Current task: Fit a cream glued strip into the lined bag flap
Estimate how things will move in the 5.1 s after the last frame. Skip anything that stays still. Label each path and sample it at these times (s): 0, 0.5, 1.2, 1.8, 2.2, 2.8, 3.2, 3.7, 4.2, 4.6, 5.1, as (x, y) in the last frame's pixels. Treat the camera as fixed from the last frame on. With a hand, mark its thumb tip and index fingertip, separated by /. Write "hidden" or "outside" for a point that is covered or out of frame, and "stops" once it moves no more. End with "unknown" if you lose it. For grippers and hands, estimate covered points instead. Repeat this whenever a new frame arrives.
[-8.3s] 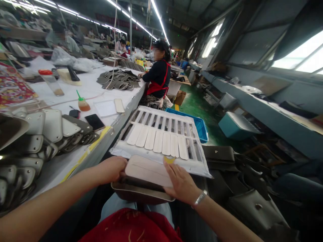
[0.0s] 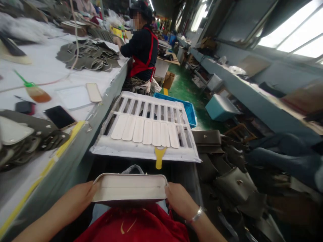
cream strip with olive divider: (130, 188) (138, 187) (138, 188) (138, 187) (139, 188) (139, 187) (140, 186) (138, 187) (129, 191) stops
olive leather bag shell: (130, 200) (137, 198) (137, 199) (137, 200) (138, 200) (137, 199) (139, 198) (137, 200) (129, 199) stops
right hand: (169, 192)/(168, 199) (170, 188)/(168, 196) (172, 191)/(167, 193) (173, 192)/(168, 194) (173, 192)/(167, 193) (171, 189)/(167, 193) (172, 191)/(168, 193) (168, 184)/(168, 197) (168, 187)/(168, 197) (173, 181)/(170, 196) (171, 185)/(171, 194)

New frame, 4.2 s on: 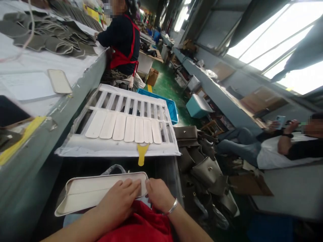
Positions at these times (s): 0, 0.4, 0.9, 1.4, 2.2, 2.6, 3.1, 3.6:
cream strip with olive divider: (103, 192) (103, 193) (103, 192) (104, 191) (113, 188) (109, 188) (114, 193) (111, 192)
olive leather bag shell: (103, 200) (103, 200) (104, 200) (104, 198) (111, 202) (109, 196) (115, 208) (112, 203)
left hand: (137, 205)/(144, 187) (136, 211)/(143, 188) (137, 210)/(143, 188) (137, 211)/(143, 187) (69, 188)/(59, 196) (74, 187)/(77, 178) (126, 178)/(139, 178) (124, 189)/(136, 179)
right hand: (146, 181)/(146, 191) (151, 174)/(148, 190) (149, 179)/(149, 188) (143, 181)/(147, 186) (142, 181)/(146, 185) (143, 181)/(147, 182) (143, 175)/(140, 177) unknown

